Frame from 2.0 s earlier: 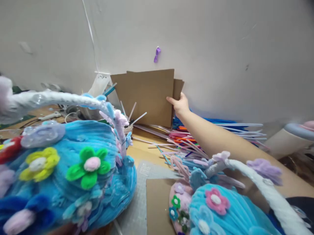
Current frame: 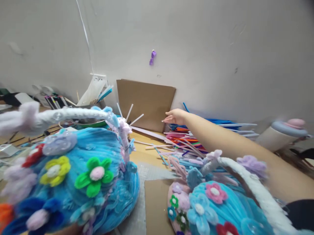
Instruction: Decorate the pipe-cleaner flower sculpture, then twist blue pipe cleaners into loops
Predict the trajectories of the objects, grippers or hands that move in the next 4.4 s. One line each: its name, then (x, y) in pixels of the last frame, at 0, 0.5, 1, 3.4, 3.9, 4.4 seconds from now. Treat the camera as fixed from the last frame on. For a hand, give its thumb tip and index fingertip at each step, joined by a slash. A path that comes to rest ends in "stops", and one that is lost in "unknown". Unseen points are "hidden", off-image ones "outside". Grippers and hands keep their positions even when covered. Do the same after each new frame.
pipe-cleaner flower sculpture with blue base: hidden hidden (94, 162) (120, 172) (132, 153) (120, 157)
right hand: (164, 112)/(163, 114) outside unknown

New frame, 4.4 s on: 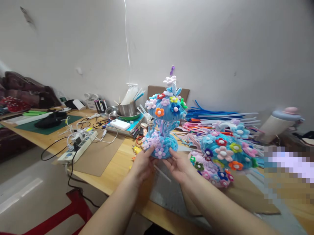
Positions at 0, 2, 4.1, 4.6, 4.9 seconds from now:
pipe-cleaner flower sculpture with blue base: (164, 121) (178, 124) (166, 115) (169, 116) (169, 116)
brown cardboard sheet: (164, 97) (164, 97) (164, 97) (164, 97) (171, 98)
left hand: (155, 145)/(157, 144) (167, 147)/(161, 138) (173, 137)/(167, 127) (176, 98)/(174, 97) (178, 92)/(180, 85)
right hand: (168, 148)/(168, 146) outside (231, 174)/(223, 157) unknown

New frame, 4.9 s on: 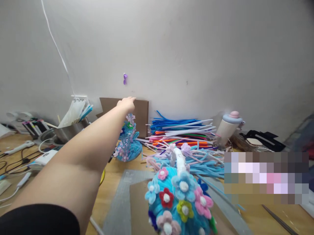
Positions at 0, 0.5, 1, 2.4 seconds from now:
left hand: (133, 108)/(135, 100) (134, 110)/(138, 101) (105, 139)/(102, 129) (149, 144)/(147, 142)

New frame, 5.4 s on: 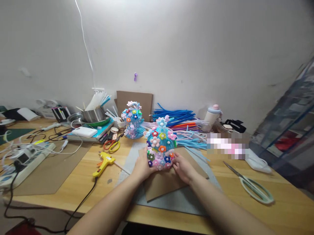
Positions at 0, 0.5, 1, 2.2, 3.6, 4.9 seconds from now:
pipe-cleaner flower sculpture with pink base: (161, 146) (138, 142) (125, 139) (122, 134) (124, 130) (124, 130)
brown cardboard work sheet: (174, 178) (174, 178) (174, 178) (171, 172) (180, 165) (177, 146)
light blue pipe cleaner: hidden hidden hidden hidden (202, 155) (190, 145)
right hand: (173, 161)/(170, 152) (152, 158)/(150, 147) (139, 156)/(139, 146) (164, 160)/(162, 149) (224, 154)/(225, 155) (194, 144)/(193, 146)

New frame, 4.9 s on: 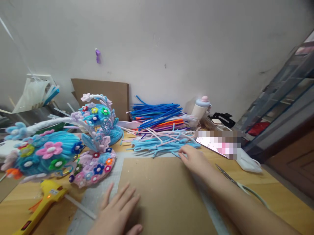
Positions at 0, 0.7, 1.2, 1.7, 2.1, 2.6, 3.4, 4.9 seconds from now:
light blue pipe cleaner: (177, 155) (174, 167) (172, 178) (193, 188) (195, 203) (188, 187) (162, 170) (128, 174)
left hand: (134, 223)/(141, 197) (142, 221)/(152, 205) (142, 189)/(151, 189) (140, 200)/(149, 195) (146, 205)/(151, 201) (143, 203)/(142, 207) (124, 182)/(122, 188) (84, 169)/(72, 163)

